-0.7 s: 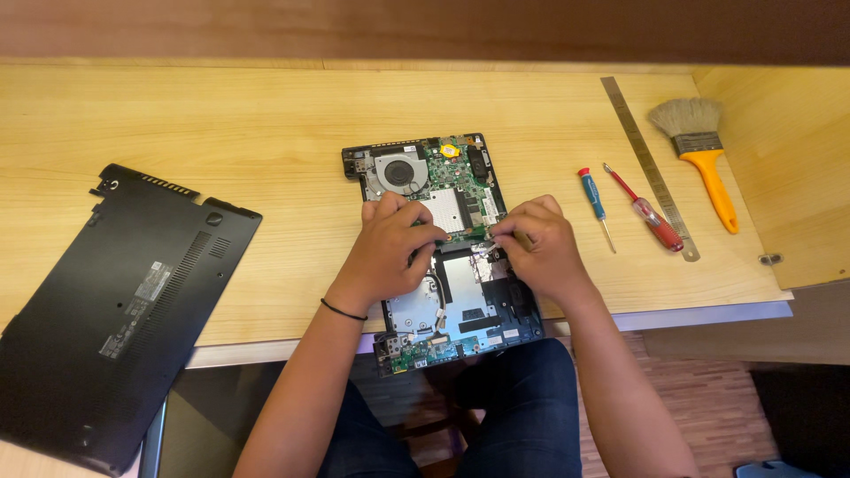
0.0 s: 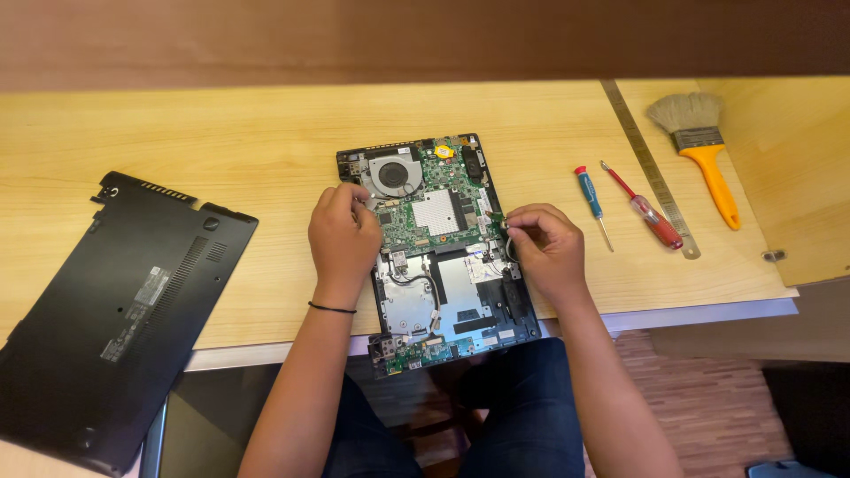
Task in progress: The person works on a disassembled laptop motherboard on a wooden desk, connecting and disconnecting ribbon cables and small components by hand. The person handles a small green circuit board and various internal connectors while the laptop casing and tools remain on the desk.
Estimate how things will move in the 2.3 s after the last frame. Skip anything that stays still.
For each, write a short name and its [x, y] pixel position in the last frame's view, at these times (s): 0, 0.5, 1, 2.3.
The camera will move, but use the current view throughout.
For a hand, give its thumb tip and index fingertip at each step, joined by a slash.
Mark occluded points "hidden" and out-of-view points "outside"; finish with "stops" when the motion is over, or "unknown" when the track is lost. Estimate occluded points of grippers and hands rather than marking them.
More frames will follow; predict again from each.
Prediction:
open laptop chassis with motherboard: [436, 252] [429, 257] [428, 259] [404, 269]
left hand: [355, 209]/[367, 200] [349, 209]/[355, 198] [349, 222]/[357, 206] [354, 381]/[367, 389]
right hand: [506, 230]/[509, 224] [510, 237]/[510, 231] [514, 229]/[513, 226] [521, 225]/[527, 221]

